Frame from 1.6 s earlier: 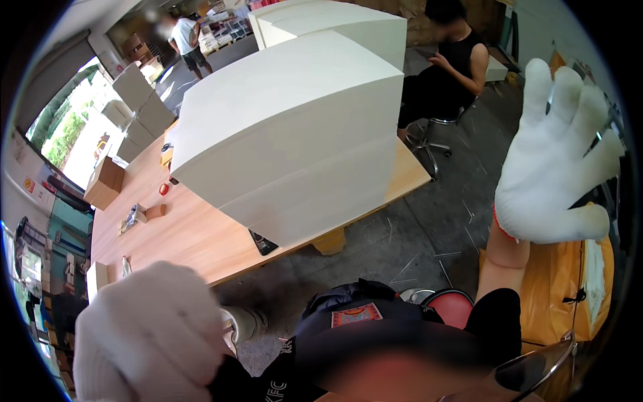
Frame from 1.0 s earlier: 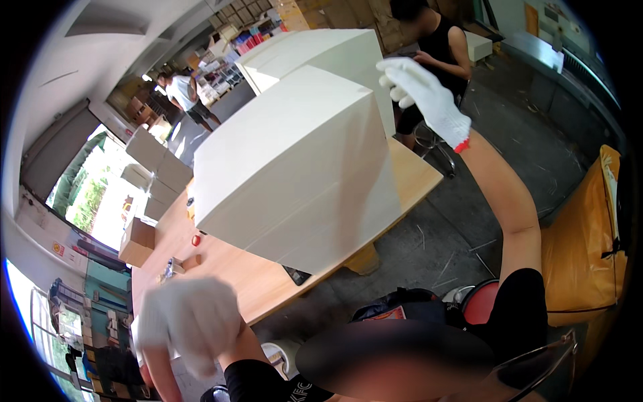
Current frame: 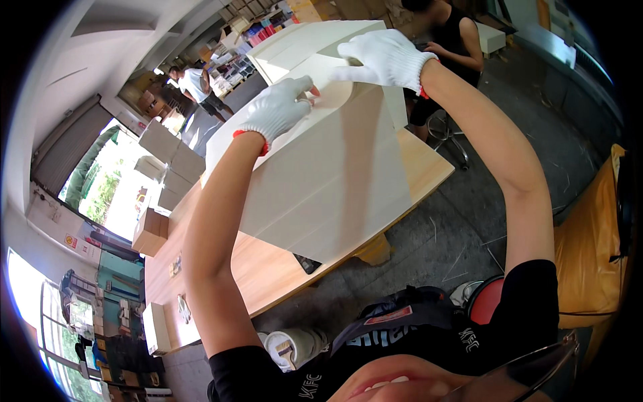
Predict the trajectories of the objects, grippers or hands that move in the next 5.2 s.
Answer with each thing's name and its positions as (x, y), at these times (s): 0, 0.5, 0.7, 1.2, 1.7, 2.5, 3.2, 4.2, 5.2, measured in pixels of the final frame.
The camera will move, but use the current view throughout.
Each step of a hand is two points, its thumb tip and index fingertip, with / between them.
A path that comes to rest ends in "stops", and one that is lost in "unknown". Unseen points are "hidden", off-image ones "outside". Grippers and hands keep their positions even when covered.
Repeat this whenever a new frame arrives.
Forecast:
left hand: (303, 105)/(313, 95) (313, 98)/(323, 84) (328, 94)/(328, 79) (334, 109)/(327, 79) (312, 91)/(325, 68) (319, 94)/(326, 76) (327, 95)/(329, 77) (337, 108)/(330, 85) (338, 108)/(331, 88)
right hand: (337, 73)/(360, 64) (341, 55)/(362, 70) (354, 55)/(369, 72) (357, 57)/(370, 75) (352, 56)/(375, 77) (354, 58)/(372, 78) stops

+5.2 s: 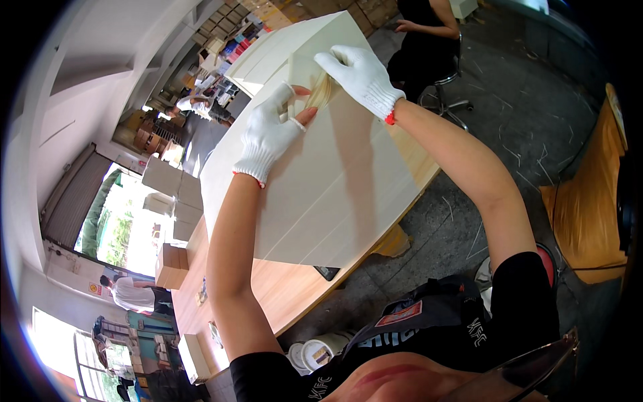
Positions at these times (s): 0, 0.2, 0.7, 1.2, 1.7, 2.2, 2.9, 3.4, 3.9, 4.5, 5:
left hand: (314, 113)/(302, 95) (313, 112)/(302, 93) (301, 106)/(306, 92) (309, 113)/(304, 89) (296, 103)/(306, 91) (313, 108)/(306, 88) (306, 105)/(306, 90) (306, 102)/(305, 83) (315, 110)/(306, 91) (312, 109)/(306, 89) (303, 102)/(304, 81)

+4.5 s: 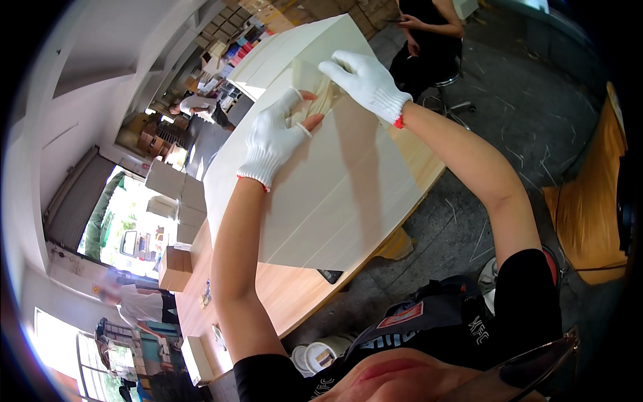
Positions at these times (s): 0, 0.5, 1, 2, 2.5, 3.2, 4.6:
left hand: (315, 116)/(309, 96) (307, 109)/(307, 88) (317, 118)/(309, 100) (304, 109)/(311, 96) (316, 115)/(311, 94) (303, 109)/(308, 93) (306, 109)/(309, 93)

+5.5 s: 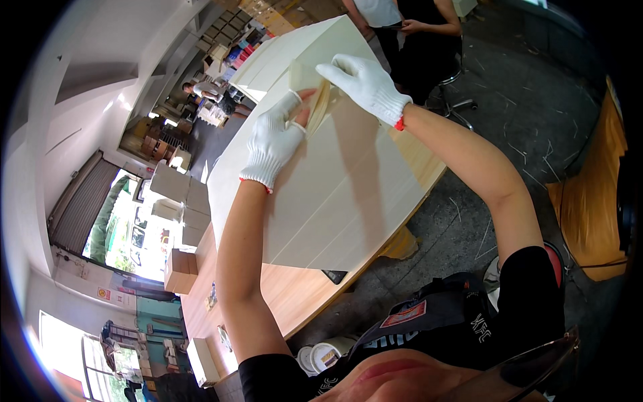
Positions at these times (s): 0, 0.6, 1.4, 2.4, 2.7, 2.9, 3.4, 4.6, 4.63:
batch of white paper sheets: (273, 134) (276, 133) (272, 133) (273, 133) (272, 134) (276, 133) (275, 133) (274, 111) (272, 113)
left hand: (308, 113)/(308, 95) (313, 117)/(313, 94) (309, 111)/(311, 94) (316, 116)/(313, 97) (311, 112)/(311, 93) (306, 111)/(312, 96) (320, 118)/(313, 98) (296, 136)/(287, 106) (294, 135)/(285, 109)
right hand: (323, 70)/(347, 80) (325, 69)/(348, 79) (324, 70)/(341, 80) (327, 69)/(348, 78) (326, 70)/(349, 80) (326, 71)/(352, 78) (327, 72)/(352, 79) (325, 158)/(310, 127) (325, 158)/(309, 128)

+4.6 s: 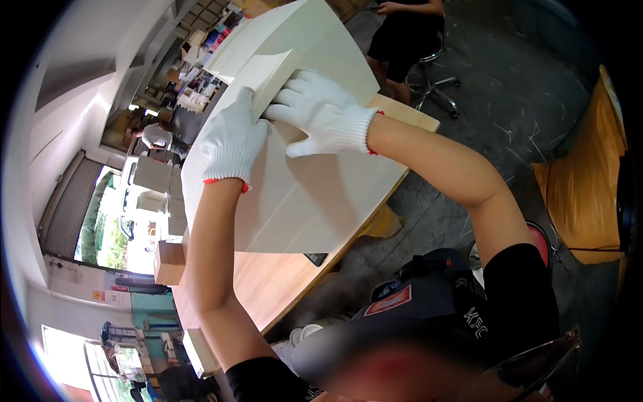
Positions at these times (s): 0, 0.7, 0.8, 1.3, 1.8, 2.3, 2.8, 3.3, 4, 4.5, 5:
batch of white paper sheets: (236, 100) (143, 203) (142, 210) (163, 234) (207, 307) (250, 278) (280, 271) stops
left hand: (260, 121)/(250, 95) (77, 205)/(81, 193) (82, 226)/(84, 213) (142, 280)/(142, 272) (204, 324)/(200, 311) (240, 286)/(225, 286) (274, 291)/(268, 291) (289, 316)/(274, 300) stops
right hand: (291, 142)/(273, 113) (297, 136)/(268, 110) (296, 138)/(266, 111) (304, 133)/(277, 99) (277, 308)/(249, 290) (289, 284)/(294, 279) (295, 277)/(300, 258) (313, 290)/(304, 269) (317, 279)/(305, 270) (322, 280)/(310, 272) (316, 285)/(305, 275)

